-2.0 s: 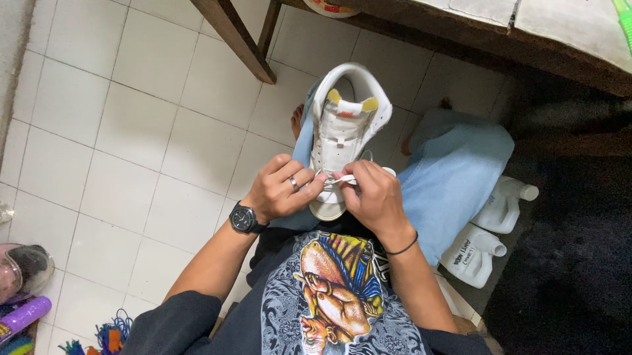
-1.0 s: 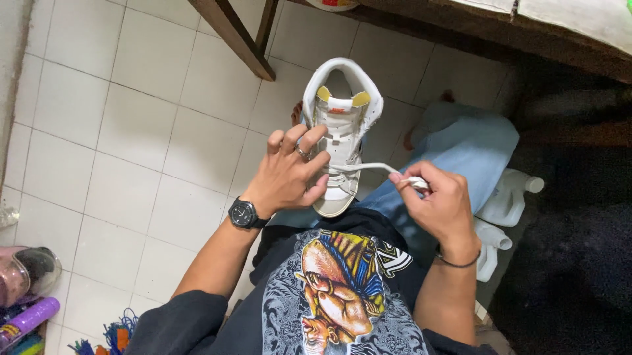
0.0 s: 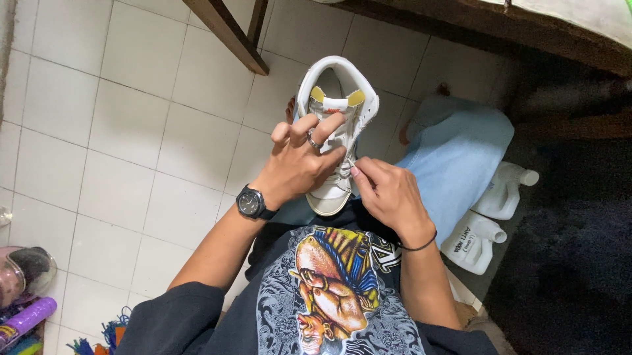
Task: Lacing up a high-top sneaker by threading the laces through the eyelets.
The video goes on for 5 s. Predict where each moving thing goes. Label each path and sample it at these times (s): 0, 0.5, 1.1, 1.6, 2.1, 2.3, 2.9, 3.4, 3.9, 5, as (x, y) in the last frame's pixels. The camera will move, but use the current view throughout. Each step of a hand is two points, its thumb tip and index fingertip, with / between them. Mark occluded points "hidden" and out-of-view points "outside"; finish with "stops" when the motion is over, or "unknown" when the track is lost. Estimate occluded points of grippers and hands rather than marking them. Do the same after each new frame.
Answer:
white shoelace: (346, 172) (343, 168) (335, 169) (335, 171) (330, 164) (315, 147) (344, 164) (331, 156) (339, 165) (340, 164)
left hand: (339, 149)/(338, 152) (345, 150)/(338, 153) (350, 156)/(335, 156) (343, 148)/(332, 153) (311, 134)/(311, 137) (187, 106)/(183, 99) (342, 146)/(341, 142) (286, 130)/(287, 130) (328, 152)/(332, 142) (340, 147)/(338, 145)
right hand: (357, 170)/(356, 175) (355, 162)/(356, 168) (334, 180)/(346, 178) (345, 177)/(357, 183) (345, 165)/(356, 170) (353, 164)/(362, 169) (353, 164)/(360, 168) (350, 164)/(360, 170) (348, 165)/(358, 172) (352, 145)/(342, 135)

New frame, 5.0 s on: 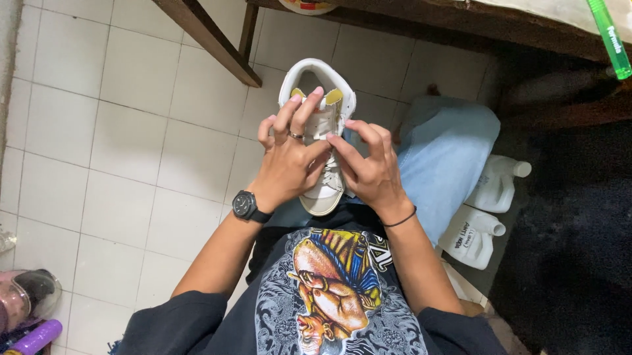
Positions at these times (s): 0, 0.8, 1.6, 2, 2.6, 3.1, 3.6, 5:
white shoelace: (330, 165) (332, 181) (341, 172) (375, 171) (371, 176) (370, 173) (370, 178) (349, 173)
left hand: (328, 148)/(327, 146) (369, 182)/(351, 190) (319, 169)/(325, 161) (384, 162)/(409, 142) (347, 172)/(345, 171) (360, 173)/(352, 173) (369, 181)/(364, 182) (337, 177)/(335, 172)
right hand: (339, 146)/(329, 136) (339, 178)/(351, 168) (376, 182)/(366, 192) (365, 186)/(362, 197) (445, 173)/(431, 192) (401, 170)/(400, 186) (374, 171)/(378, 185) (398, 165)/(400, 176)

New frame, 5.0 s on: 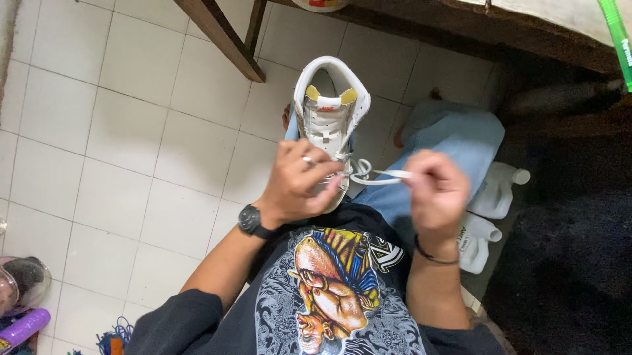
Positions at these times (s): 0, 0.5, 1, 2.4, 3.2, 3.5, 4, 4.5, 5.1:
white shoelace: (355, 173) (325, 164) (315, 171) (345, 164) (325, 163) (342, 165) (338, 166) (349, 156) (390, 170)
left hand: (343, 176)/(341, 171) (309, 165)/(317, 169) (307, 163)/(300, 172) (331, 179)/(305, 151) (259, 165)/(262, 151) (330, 178)/(324, 153) (325, 169)/(307, 149) (326, 170)/(307, 152) (313, 162)/(306, 161)
right hand: (406, 167)/(408, 178) (310, 176)/(312, 180) (325, 155)/(322, 154) (498, 136)/(498, 136) (361, 164)/(378, 176) (385, 156)/(381, 178) (369, 169)/(395, 163) (499, 131)/(498, 168) (626, 195)/(604, 213)

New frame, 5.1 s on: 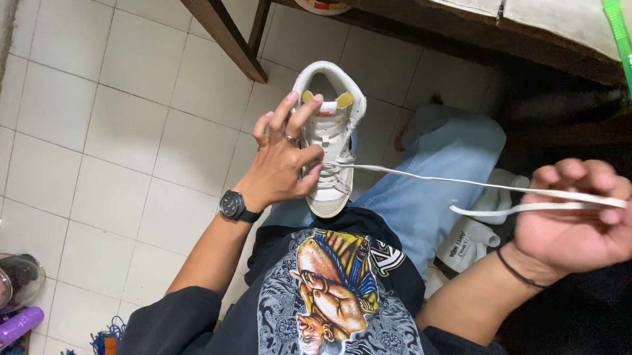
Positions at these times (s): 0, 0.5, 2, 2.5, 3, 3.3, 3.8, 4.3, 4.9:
white shoelace: (395, 175) (357, 176) (344, 175) (346, 174) (332, 174) (344, 171) (334, 156) (338, 165) (330, 155)
left hand: (318, 165)/(311, 163) (364, 198)/(353, 193) (344, 151)/(345, 147) (348, 147)/(343, 149) (347, 138)/(338, 145) (347, 137)/(340, 144) (245, 115)/(250, 116) (324, 152)/(333, 143) (269, 129)/(261, 131)
right hand: (625, 205)/(603, 222) (382, 176)/(385, 193) (356, 156)/(353, 152) (358, 156)/(367, 138) (337, 168)/(344, 167) (357, 165)/(361, 164) (359, 159)/(361, 162) (353, 159)/(358, 162) (359, 159)/(363, 162)

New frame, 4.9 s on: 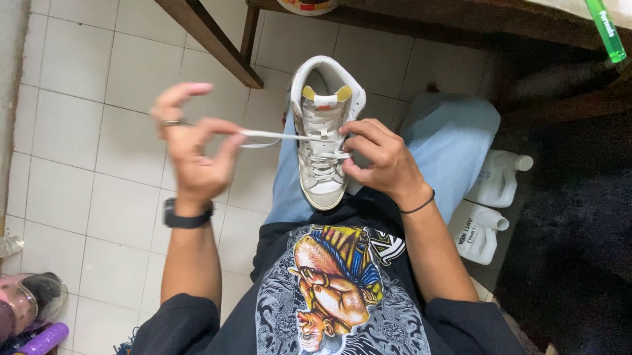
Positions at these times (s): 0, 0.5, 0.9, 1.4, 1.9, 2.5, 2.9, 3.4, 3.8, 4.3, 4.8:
white high-top sneaker: (325, 132) (325, 132) (322, 133) (320, 129) (316, 130) (317, 131) (314, 131) (311, 130) (315, 133) (312, 131) (318, 131)
white shoelace: (314, 149) (332, 160) (322, 159) (331, 166) (407, 149) (346, 170) (339, 173) (345, 167) (338, 173) (323, 173) (315, 160)
left hand: (249, 129)/(242, 131) (326, 142)/(334, 132) (310, 143)/(302, 149) (385, 179)/(382, 199) (408, 154)/(409, 139) (330, 176)/(335, 165) (339, 180)/(339, 179) (356, 194)/(358, 152) (307, 177)/(315, 175) (311, 178)/(311, 163) (294, 163)/(304, 166)
right hand: (345, 150)/(349, 153) (342, 147)/(340, 145) (339, 149)/(339, 147) (334, 172)/(356, 127) (343, 178)/(356, 183) (379, 186)/(373, 202) (354, 175)/(355, 190) (383, 186)/(384, 202) (433, 176)/(431, 195) (380, 158)/(376, 168) (291, 177)/(295, 179)

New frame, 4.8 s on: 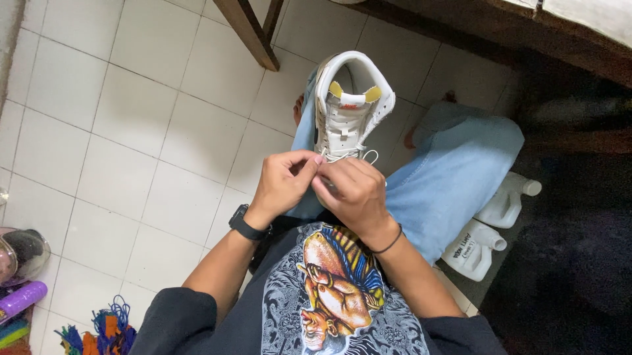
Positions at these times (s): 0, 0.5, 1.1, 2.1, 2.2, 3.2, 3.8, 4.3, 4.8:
white shoelace: (341, 158) (331, 167) (338, 160) (350, 155) (357, 150) (348, 158) (343, 160) (342, 158) (331, 163)
left hand: (317, 158)/(327, 162) (320, 154)/(312, 163) (352, 185)/(327, 141) (335, 160)/(324, 135) (335, 159)/(322, 134) (332, 153)/(329, 160) (329, 163)/(330, 160) (338, 154)/(342, 154) (307, 150)/(318, 143)
right hand: (314, 172)/(318, 174) (338, 145)/(335, 143) (349, 143)/(349, 148) (409, 152)/(416, 169) (504, 136)/(497, 155) (366, 158)/(371, 159) (355, 156)/(362, 158) (348, 151)/(346, 148) (348, 155)/(348, 159)

